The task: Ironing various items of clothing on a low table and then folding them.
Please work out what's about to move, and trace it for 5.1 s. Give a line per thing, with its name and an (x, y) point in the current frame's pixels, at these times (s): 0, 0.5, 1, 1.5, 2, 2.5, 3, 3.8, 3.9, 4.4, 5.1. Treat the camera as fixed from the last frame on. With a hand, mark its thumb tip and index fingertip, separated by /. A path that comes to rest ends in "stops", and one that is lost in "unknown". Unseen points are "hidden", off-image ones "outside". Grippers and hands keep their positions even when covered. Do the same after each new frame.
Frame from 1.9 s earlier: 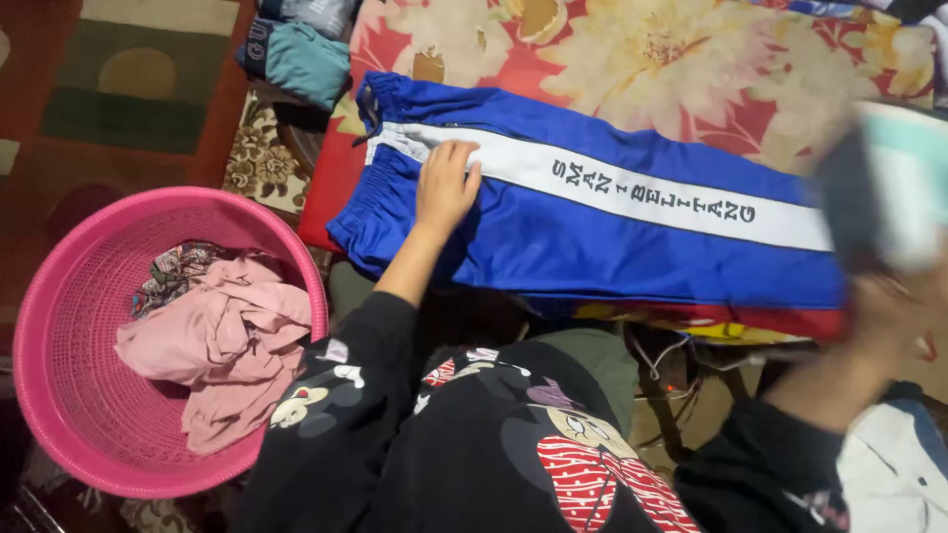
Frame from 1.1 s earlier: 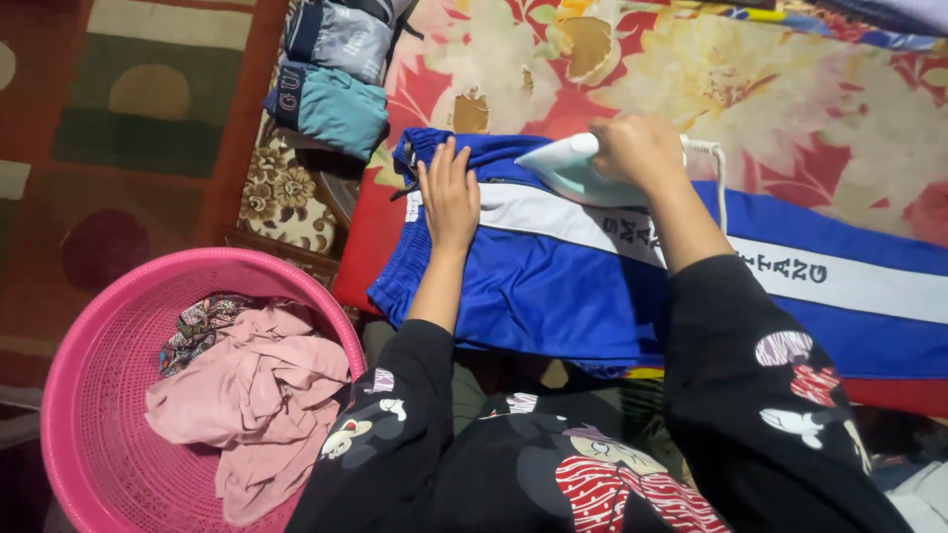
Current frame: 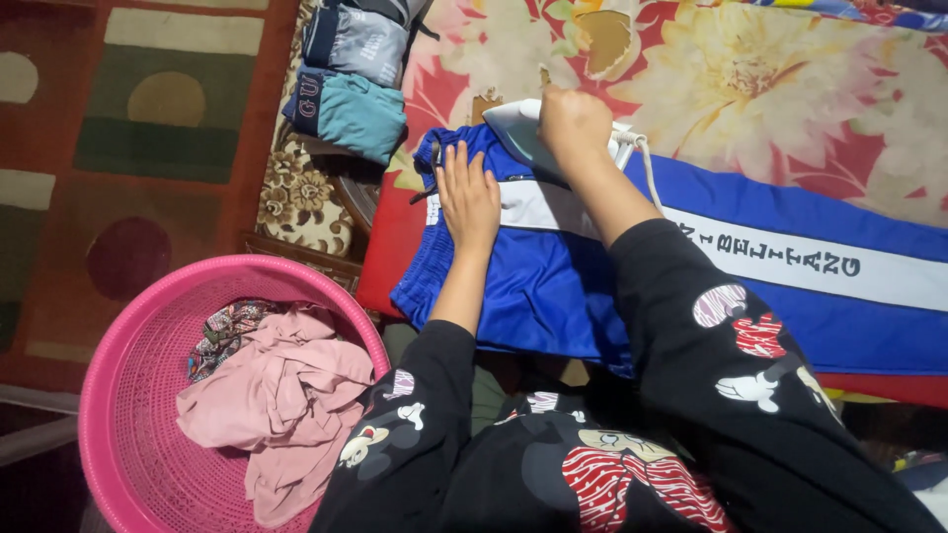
white and mint clothes iron: (545, 136) (584, 129) (582, 243) (554, 227) (537, 229) (531, 227) (617, 309) (550, 283) (550, 305) (501, 300) (491, 317)
blue track pants with white stripe: (667, 244) (667, 244) (691, 297) (687, 291) (683, 293) (681, 289) (700, 297) (688, 302) (680, 297) (658, 293) (664, 287)
left hand: (488, 173)/(477, 152) (493, 179)/(482, 158) (457, 220)/(424, 228) (459, 222)/(438, 227) (453, 224)/(434, 231) (455, 226)/(435, 231) (427, 243)/(422, 254) (423, 261)/(412, 273) (418, 260)/(422, 274) (409, 277)/(402, 272) (403, 269)/(391, 262)
right hand: (552, 119)/(554, 108) (604, 124)/(605, 104) (593, 237)/(597, 228) (564, 221)/(570, 207) (554, 211)/(557, 210) (542, 216)/(545, 208) (622, 301)/(631, 286) (557, 268)/(561, 260) (555, 292)/(559, 284) (506, 289)/(509, 280) (493, 300)/(497, 304)

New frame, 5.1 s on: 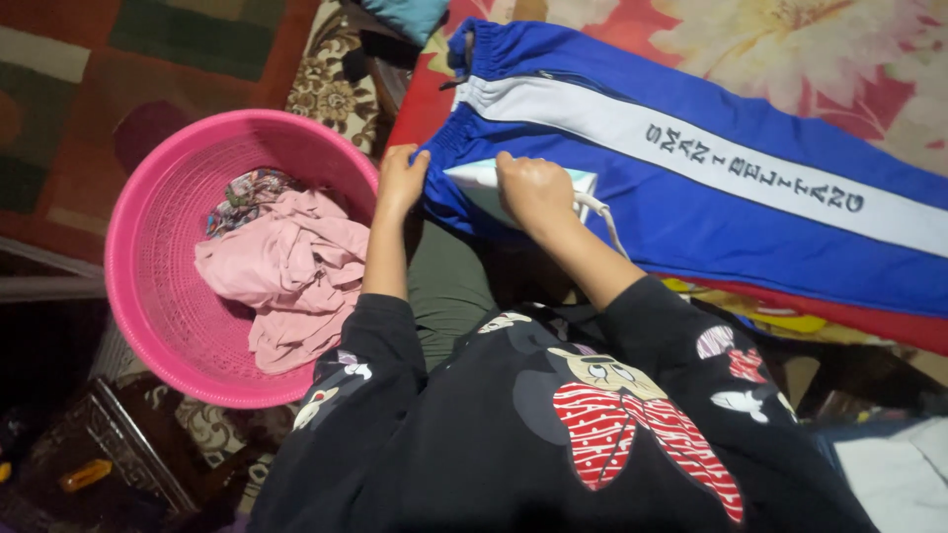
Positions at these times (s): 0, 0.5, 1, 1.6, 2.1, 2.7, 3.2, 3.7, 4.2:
white and mint clothes iron: (507, 190) (622, 217) (746, 212) (720, 228) (760, 171) (739, 120) (723, 168) (717, 122) (728, 196)
blue track pants with white stripe: (681, 175) (745, 167) stops
left hand: (425, 150)/(414, 145) (475, 154)/(456, 122) (615, 203)/(620, 153) (610, 206)/(615, 157) (654, 215)/(665, 163) (656, 228)/(666, 178) (655, 213)/(665, 188) (652, 208)/(662, 186) (656, 204)/(656, 194)
right hand: (511, 172)/(514, 176) (640, 226)/(646, 202) (764, 208)/(766, 192) (730, 229)/(735, 216) (780, 172)/(794, 160) (766, 94)/(770, 88) (741, 158)/(752, 150) (742, 102)/(746, 95) (749, 186)/(760, 174)

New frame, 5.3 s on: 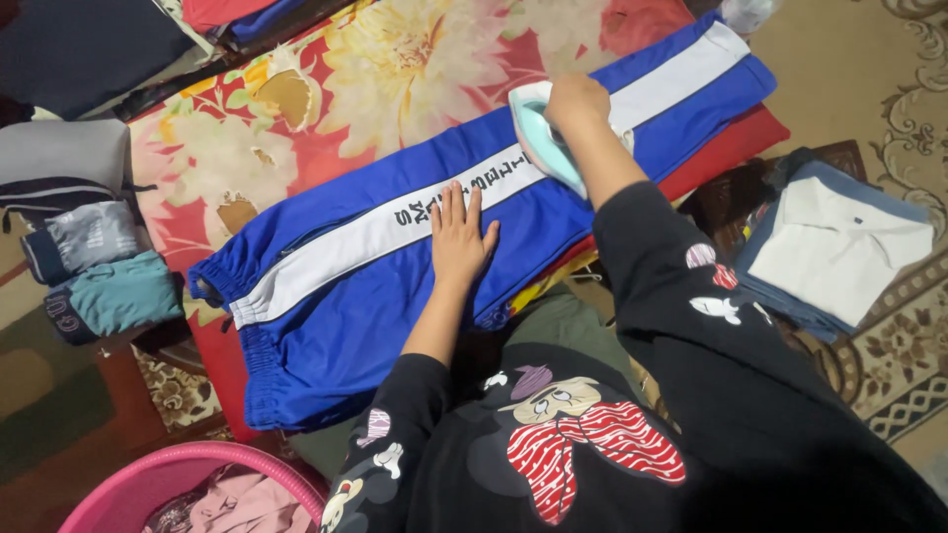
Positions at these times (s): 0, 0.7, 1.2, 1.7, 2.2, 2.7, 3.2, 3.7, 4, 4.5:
white and mint clothes iron: (555, 136) (590, 241) (597, 116) (587, 73) (630, 92) (662, 65) (687, 62) (702, 106) (713, 145) (549, 208)
left hand: (496, 224)/(474, 186) (492, 239)/(472, 199) (495, 245)/(483, 203) (496, 246)/(485, 204) (492, 243)/(482, 202) (492, 243)/(483, 203) (492, 244)/(482, 202) (492, 246)/(482, 206) (493, 249)/(484, 209) (456, 261)/(436, 227)
right hand: (557, 110)/(562, 99) (601, 231)/(607, 215) (581, 97)/(615, 77) (561, 40)/(594, 33) (609, 71)/(648, 56) (653, 32)/(694, 25) (680, 30)/(723, 21) (707, 65)/(743, 70) (724, 119)/(747, 114) (561, 212)/(549, 196)

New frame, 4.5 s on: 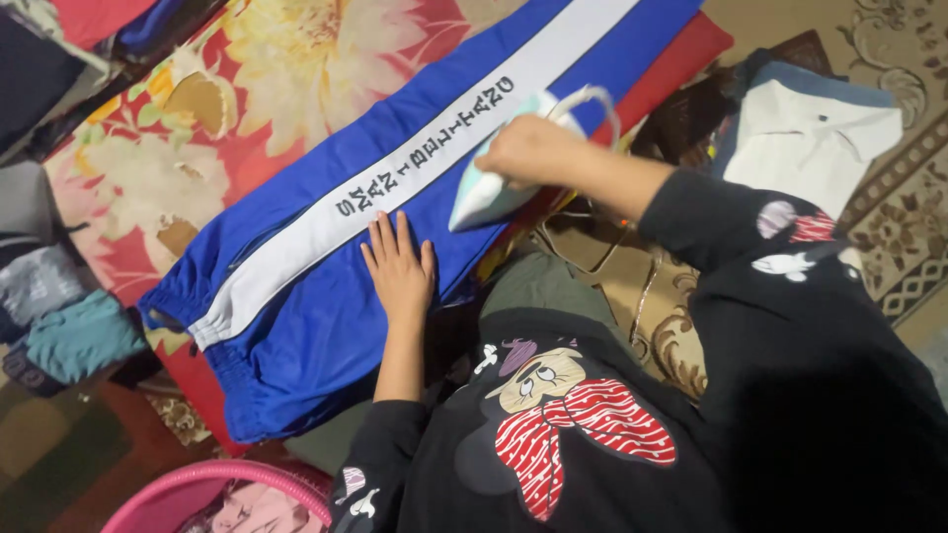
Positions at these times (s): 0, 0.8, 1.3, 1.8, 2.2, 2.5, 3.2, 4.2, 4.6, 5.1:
white and mint clothes iron: (507, 173) (510, 180) (625, 94) (726, 101) (782, 119) (767, 125) (720, 109) stops
blue track pants with white stripe: (418, 185) (418, 185) (418, 185) (418, 185) (418, 185) (418, 185) (418, 185) (447, 166) (419, 178) (381, 216)
left hand: (427, 243)/(399, 214) (427, 240)/(397, 211) (523, 205)/(509, 160) (525, 204)/(513, 162) (522, 205)/(510, 164) (518, 207)/(507, 164) (522, 203)/(507, 159) (432, 244)/(399, 209) (292, 250)/(309, 217) (310, 261)/(300, 236)
right hand: (518, 175)/(503, 161) (521, 189)/(499, 173) (633, 90)/(626, 74) (754, 83)/(765, 62) (784, 141)/(815, 131) (733, 142)/(762, 136) (729, 163)/(771, 148) outside (502, 101)/(497, 57) (429, 158)/(415, 126)

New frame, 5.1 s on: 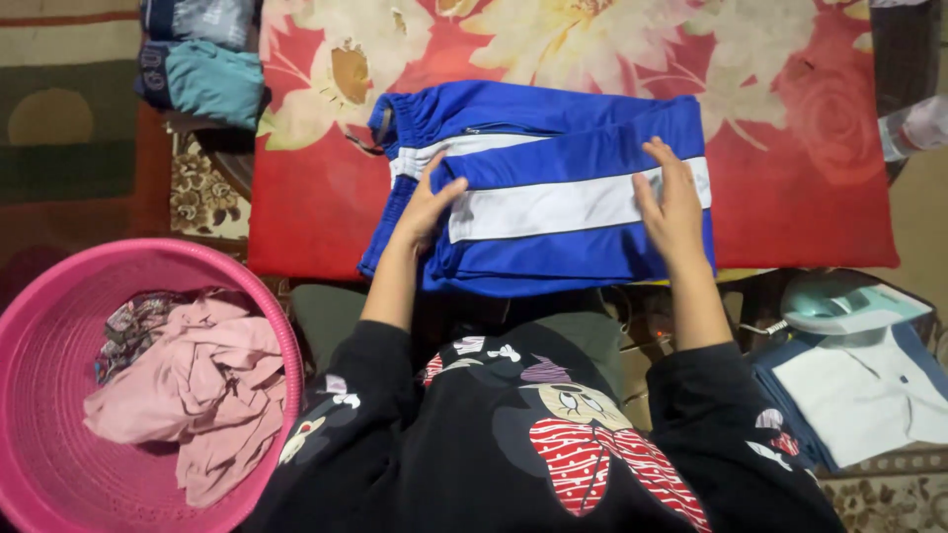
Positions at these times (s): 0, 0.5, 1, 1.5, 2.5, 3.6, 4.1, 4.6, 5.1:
white and mint clothes iron: (847, 305) (847, 305) (847, 305) (847, 305) (847, 305) (847, 305) (847, 305) (847, 305) (833, 332)
blue track pants with white stripe: (545, 190) (525, 186) (532, 180) (542, 188) (534, 203) (533, 200) (534, 194) (525, 198) (543, 201)
left hand: (459, 177)/(454, 148) (425, 187)/(397, 138) (427, 172)/(401, 144) (543, 134)/(544, 104) (690, 136)/(683, 128) (698, 127)/(696, 119) (694, 125)/(687, 118) (687, 127)/(694, 103) (548, 150)/(539, 106)
right hand: (635, 179)/(647, 146) (642, 153)/(664, 120) (684, 108)/(675, 91) (748, 197)/(749, 196) (682, 289)/(666, 287) (678, 302)/(674, 304) (690, 298)/(690, 299) (697, 307)/(723, 303) (804, 331)/(834, 357)

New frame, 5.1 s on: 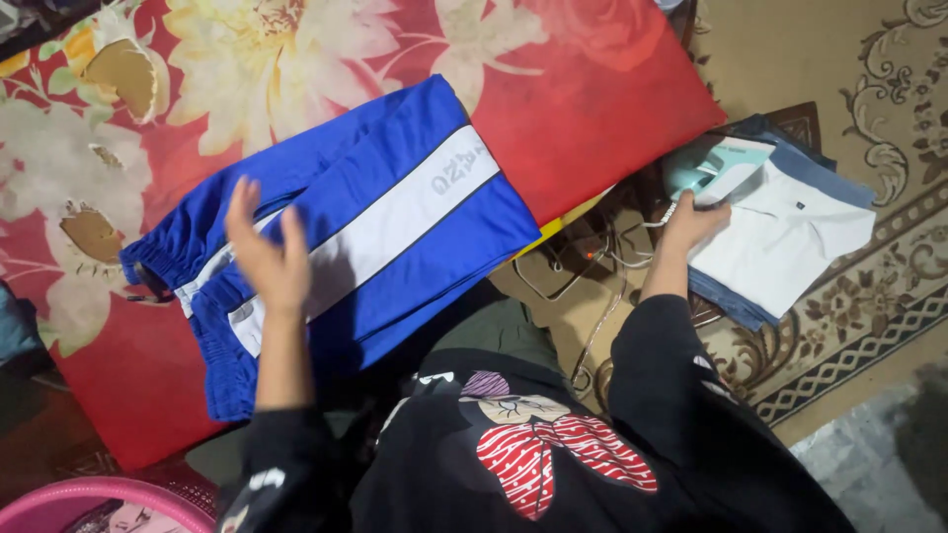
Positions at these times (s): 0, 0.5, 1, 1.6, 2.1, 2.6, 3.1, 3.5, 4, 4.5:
white and mint clothes iron: (717, 173) (738, 164) (569, 131) (265, 255) (247, 247) (377, 150) (448, 83) (472, 102) (289, 333) (261, 328)
left hand: (290, 211)/(241, 182) (284, 291)/(238, 274) (302, 303)/(264, 274) (302, 333)/(259, 316) (295, 317)/(255, 298) (307, 270)/(248, 245) (301, 266)/(243, 247) (269, 274)/(225, 254) (209, 302)/(195, 294) (201, 306)/(191, 295)
right hand: (692, 188)/(733, 195) (737, 167)/(764, 163) (598, 186)/(611, 140) (286, 238)/(283, 233) (259, 228)/(260, 223) (390, 135)/(381, 124) (455, 40)/(457, 25) (467, 64)/(482, 30) (282, 306)/(301, 273) (244, 308)/(264, 279)

